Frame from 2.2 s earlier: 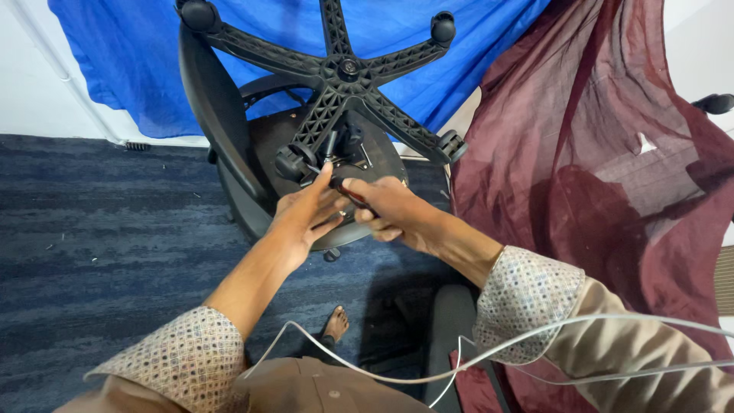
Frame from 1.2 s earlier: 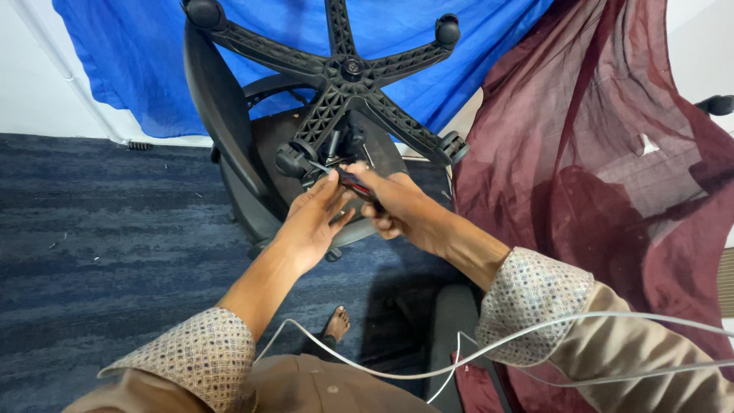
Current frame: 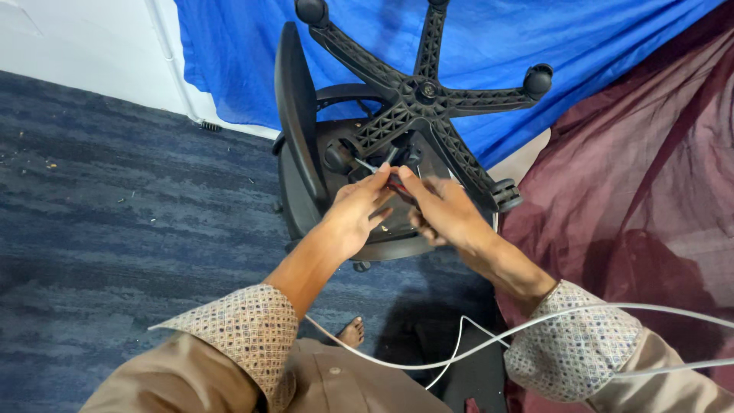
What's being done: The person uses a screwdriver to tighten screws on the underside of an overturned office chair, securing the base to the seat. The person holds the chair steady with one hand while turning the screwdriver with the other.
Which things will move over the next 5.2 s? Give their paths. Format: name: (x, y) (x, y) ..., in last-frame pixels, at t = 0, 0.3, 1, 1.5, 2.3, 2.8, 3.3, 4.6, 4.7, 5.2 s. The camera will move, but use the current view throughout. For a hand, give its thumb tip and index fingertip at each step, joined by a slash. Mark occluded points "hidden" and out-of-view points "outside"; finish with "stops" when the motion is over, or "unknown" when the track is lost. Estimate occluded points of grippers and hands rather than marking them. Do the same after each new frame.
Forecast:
screwdriver with red and black handle: (393, 180) (389, 189) (390, 186) (386, 185) (385, 182) (378, 183) (387, 196) (417, 144) (406, 145) (384, 159)
left hand: (384, 168)/(396, 177) (382, 172)/(381, 192) (378, 168)/(383, 182) (381, 166)/(382, 179) (372, 170)/(383, 182) (363, 171)/(380, 171) (363, 169)/(380, 182) (317, 169)/(330, 129) (329, 175)/(327, 129) (337, 172)/(320, 133)
right hand: (403, 177)/(403, 200) (396, 212)/(407, 195) (392, 205)/(402, 189) (389, 209)/(403, 187) (390, 184)/(384, 202) (384, 190)/(384, 209) (396, 211)/(387, 182) (433, 135)/(427, 146) (419, 139)/(416, 143) (388, 169)/(379, 157)

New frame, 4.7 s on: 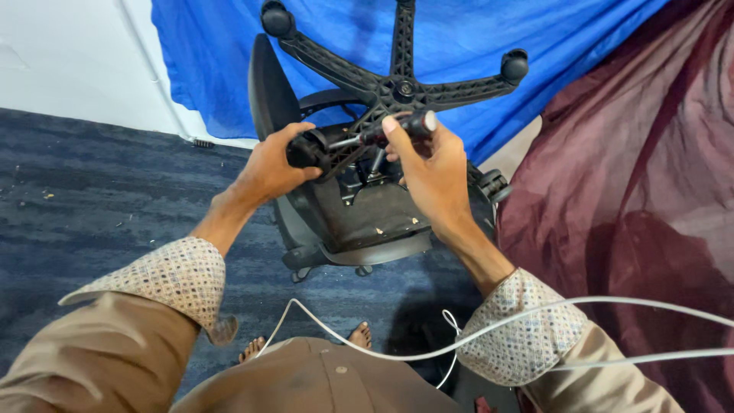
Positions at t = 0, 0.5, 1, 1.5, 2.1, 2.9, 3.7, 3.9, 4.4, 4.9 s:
screwdriver with red and black handle: (380, 133) (361, 149) (357, 154) (355, 161) (357, 165) (353, 167) (359, 168) stops
left hand: (315, 173)/(310, 128) (321, 168)/(302, 131) (318, 168)/(302, 129) (321, 171)/(291, 130) (327, 177)/(303, 134) (328, 175)/(309, 132) (330, 173)/(315, 135) stops
right hand: (391, 125)/(391, 130) (363, 158)/(357, 148) (371, 176)/(358, 143) (364, 175)/(367, 152) (355, 175)/(356, 175) (360, 181)/(368, 172) (353, 181)/(369, 174) (363, 150)/(357, 183) (357, 179)/(370, 163) (360, 175)/(373, 169)

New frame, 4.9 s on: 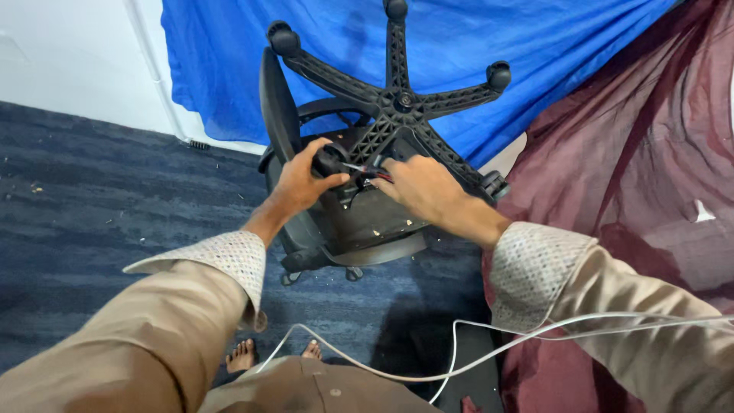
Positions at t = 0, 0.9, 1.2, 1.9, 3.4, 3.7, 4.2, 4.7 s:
screwdriver with red and black handle: (374, 173) (371, 155) (366, 162) (363, 157) (368, 167) (369, 169) (374, 165) (371, 162)
left hand: (345, 180)/(331, 145) (342, 169)/(327, 138) (342, 170)/(324, 139) (340, 149)/(322, 164) (352, 156)/(356, 170) (349, 156)/(363, 154) (355, 154)/(365, 160) (364, 153)/(367, 168)
right hand: (374, 182)/(385, 177) (371, 162)/(377, 163) (368, 163)/(370, 176) (372, 158)/(381, 172) (383, 187)/(379, 157) (382, 161)/(378, 186) (381, 176)/(380, 156) (392, 185)/(379, 157)

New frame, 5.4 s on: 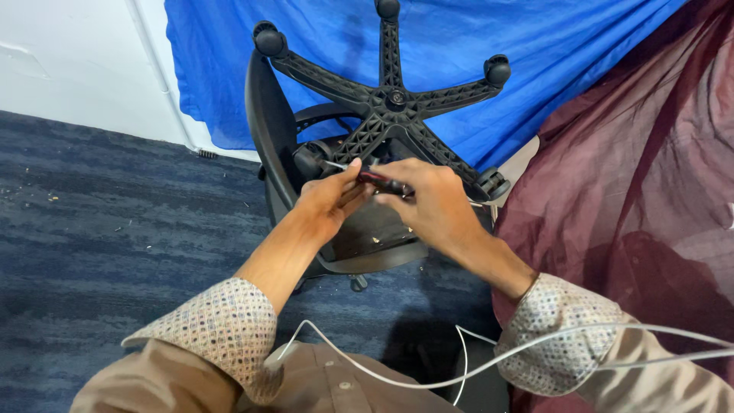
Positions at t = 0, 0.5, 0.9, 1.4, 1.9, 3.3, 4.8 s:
right hand: (379, 194)/(377, 165) (382, 194)/(370, 162) (368, 183)/(367, 182) (368, 172)/(367, 188) (366, 181)/(373, 177) (371, 179)/(363, 185) (359, 184)/(358, 161)

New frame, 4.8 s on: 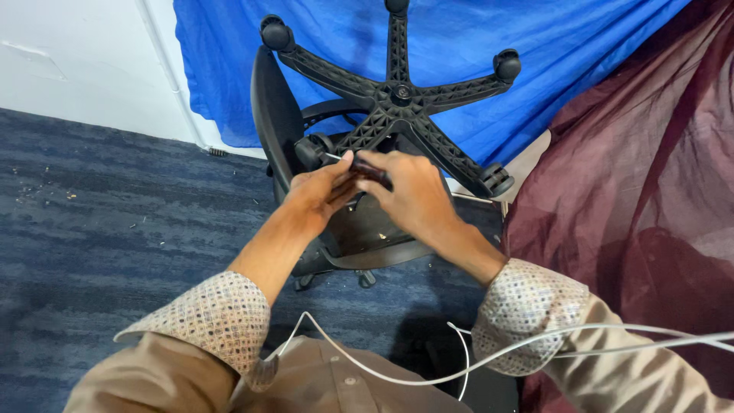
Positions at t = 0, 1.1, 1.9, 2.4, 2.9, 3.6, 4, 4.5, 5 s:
screwdriver with red and black handle: (362, 168) (360, 172) (362, 171) (359, 171) (357, 166) (361, 167) (360, 167) (361, 166) (373, 152)
left hand: (348, 155)/(354, 165) (351, 154)/(356, 166) (344, 165)/(361, 173) (345, 160)/(359, 167) (343, 157)/(356, 167) (345, 153)/(357, 173) (346, 158)/(359, 166) (343, 158)/(352, 160) (346, 144)/(356, 146)
right hand: (360, 178)/(359, 156) (367, 187)/(362, 164) (366, 176)/(362, 187) (365, 171)/(360, 191) (367, 176)/(369, 182) (368, 181)/(368, 162) (368, 171)/(368, 190) (370, 166)/(374, 178) (367, 156)/(386, 139)

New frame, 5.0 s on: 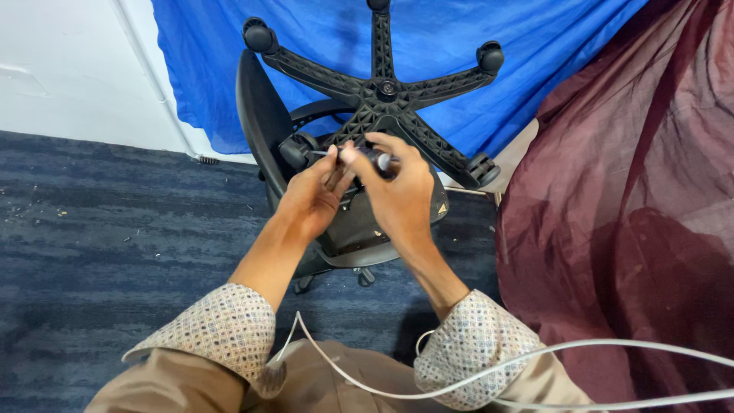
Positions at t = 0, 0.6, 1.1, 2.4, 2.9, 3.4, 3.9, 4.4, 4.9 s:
screwdriver with red and black handle: (359, 155) (365, 133) (355, 122) (315, 108) (329, 123) (344, 105) (340, 111) (343, 113) (349, 118)
left hand: (333, 148)/(344, 149) (350, 149)/(349, 126) (358, 146)/(355, 114) (332, 135)/(304, 128) (365, 201)/(347, 165) (360, 209)/(345, 169) (362, 208)/(347, 172) (343, 189)/(328, 174) (341, 191)/(332, 174)
right hand: (351, 160)/(370, 141) (356, 135)/(373, 100) (355, 119)/(370, 91) (301, 108)/(308, 74) (313, 103)/(311, 61) (336, 73)/(338, 40) (332, 78)/(334, 46) (338, 81)/(335, 49) (337, 98)/(342, 61)

